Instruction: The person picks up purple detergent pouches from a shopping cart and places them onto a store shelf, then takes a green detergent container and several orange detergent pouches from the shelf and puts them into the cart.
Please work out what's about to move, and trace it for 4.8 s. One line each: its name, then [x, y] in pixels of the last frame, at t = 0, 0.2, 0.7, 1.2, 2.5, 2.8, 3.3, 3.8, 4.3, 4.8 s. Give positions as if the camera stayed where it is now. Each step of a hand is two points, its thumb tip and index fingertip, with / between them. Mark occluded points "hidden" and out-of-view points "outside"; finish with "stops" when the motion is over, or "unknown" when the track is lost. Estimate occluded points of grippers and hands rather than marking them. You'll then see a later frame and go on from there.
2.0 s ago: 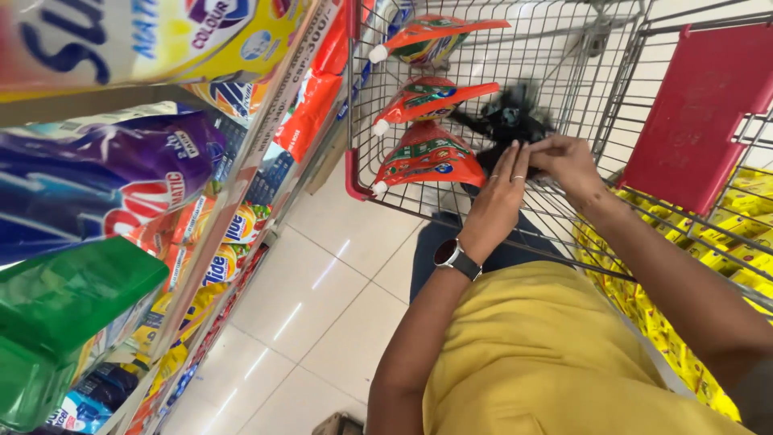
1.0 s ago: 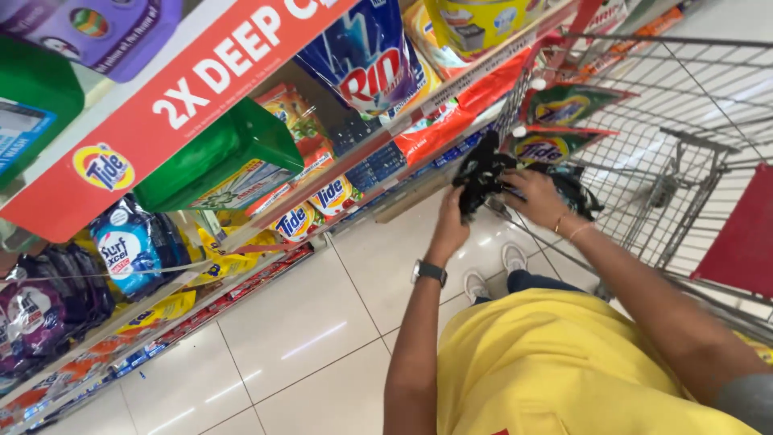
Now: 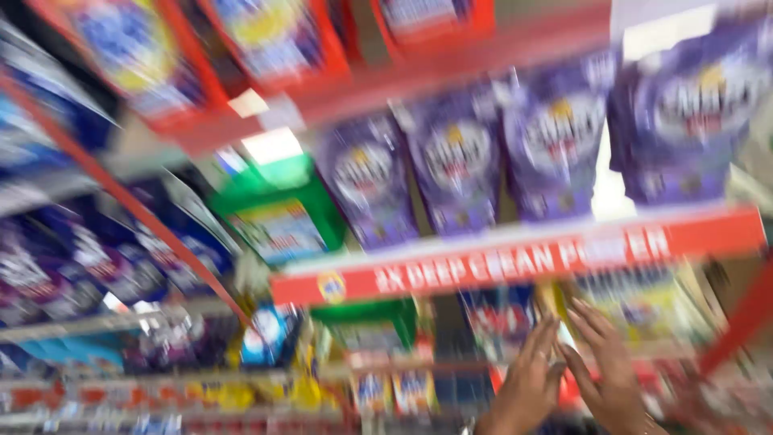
orange Tide gel pouch: [429, 18] [429, 18] outside outside outside outside outside outside stops
left hand: [559, 370]/[552, 322] [511, 280]/[504, 226] outside outside outside outside outside outside [514, 292]/[481, 225] outside
right hand: [564, 351]/[574, 316] [534, 266]/[556, 225] outside [417, 61]/outside outside outside outside outside [572, 290]/[632, 213] outside

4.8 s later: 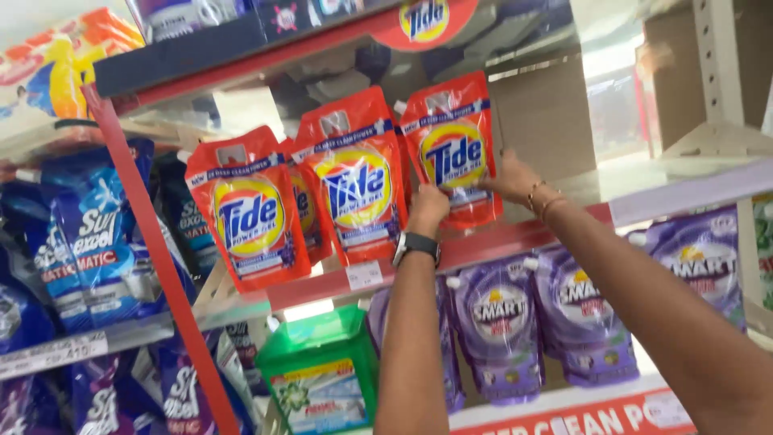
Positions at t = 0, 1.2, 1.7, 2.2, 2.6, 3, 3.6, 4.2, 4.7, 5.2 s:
orange Tide gel pouch: [453, 151] [501, 132] outside outside outside outside hidden hidden hidden hidden
orange Tide gel pouch: [355, 181] [355, 181] [355, 181] [355, 181] [355, 181] [355, 181] [355, 181] [355, 181] [319, 133] [310, 122]
left hand: [441, 197]/[429, 194] [489, 155]/[448, 140] outside/[735, 57] outside outside outside outside [330, 244]/[300, 208] [299, 175]/[285, 166] [294, 178]/[279, 166]
right hand: [477, 182]/[509, 149] [519, 140]/[527, 138] outside unknown

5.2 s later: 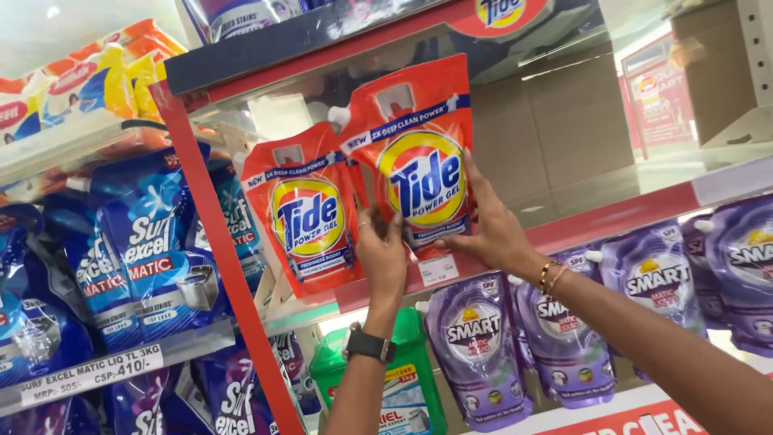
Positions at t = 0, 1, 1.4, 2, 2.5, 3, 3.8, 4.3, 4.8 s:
orange Tide gel pouch: [419, 163] outside hidden hidden hidden hidden hidden hidden hidden
orange Tide gel pouch: hidden hidden hidden hidden hidden hidden [440, 159] [461, 159] [469, 163]
left hand: [401, 215]/[383, 204] outside outside outside outside outside [445, 188]/[414, 189] [444, 150]/[405, 180] [443, 145]/[426, 161]
right hand: [437, 248]/[476, 151] outside unknown

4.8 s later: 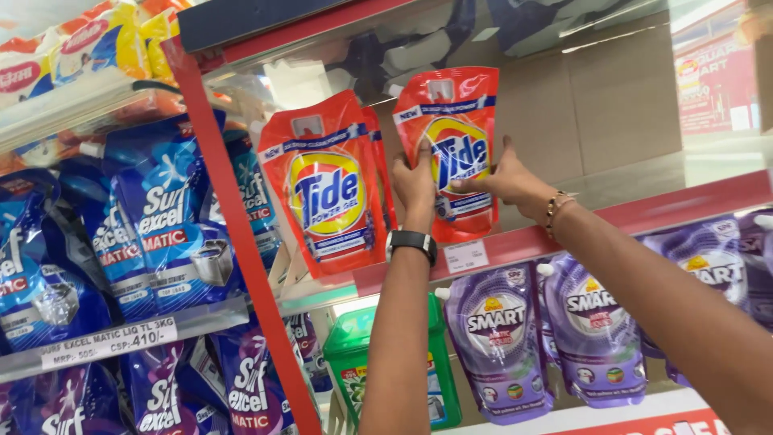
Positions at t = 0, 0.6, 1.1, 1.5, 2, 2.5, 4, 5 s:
orange Tide gel pouch: [452, 155] [564, 133] outside hidden hidden hidden hidden hidden
left hand: [428, 140]/[416, 151] [543, 83]/[540, 74] outside outside unknown
right hand: [454, 188]/[507, 139] [665, 100]/[707, 71] outside unknown

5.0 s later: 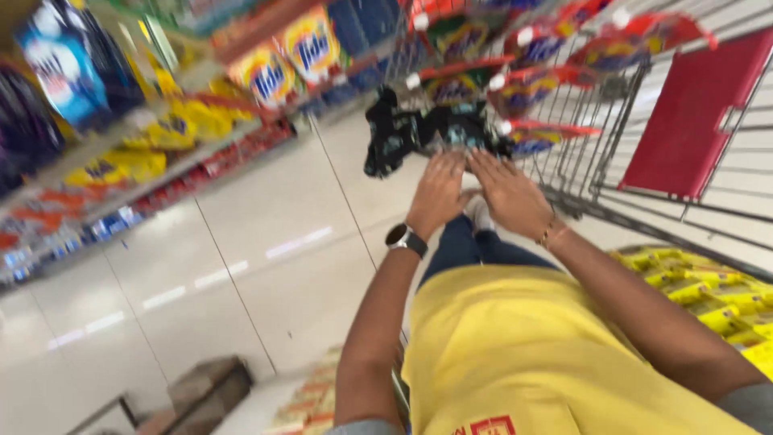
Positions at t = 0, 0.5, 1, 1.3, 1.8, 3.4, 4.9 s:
left hand: [475, 193]/[464, 157] [476, 191]/[464, 154] [322, 137]/[296, 100] unknown
right hand: [485, 195]/[474, 159] [482, 193]/[472, 156] [346, 126]/[313, 88] unknown

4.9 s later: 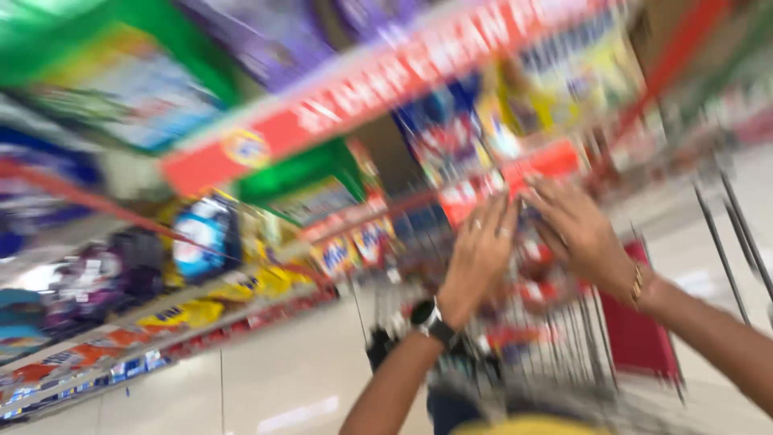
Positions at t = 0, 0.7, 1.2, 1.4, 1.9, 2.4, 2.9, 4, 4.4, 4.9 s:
black floral cloth: [465, 360] [465, 360] [465, 360] [465, 360] [465, 360] [465, 360] [465, 360] [465, 360] [465, 360] [451, 380]
orange Tide gel pouch: hidden hidden outside outside outside hidden hidden [621, 361] [610, 362] [619, 362]
left hand: [508, 235]/[511, 197] outside outside outside outside unknown
right hand: [537, 226]/[529, 195] outside outside outside outside unknown

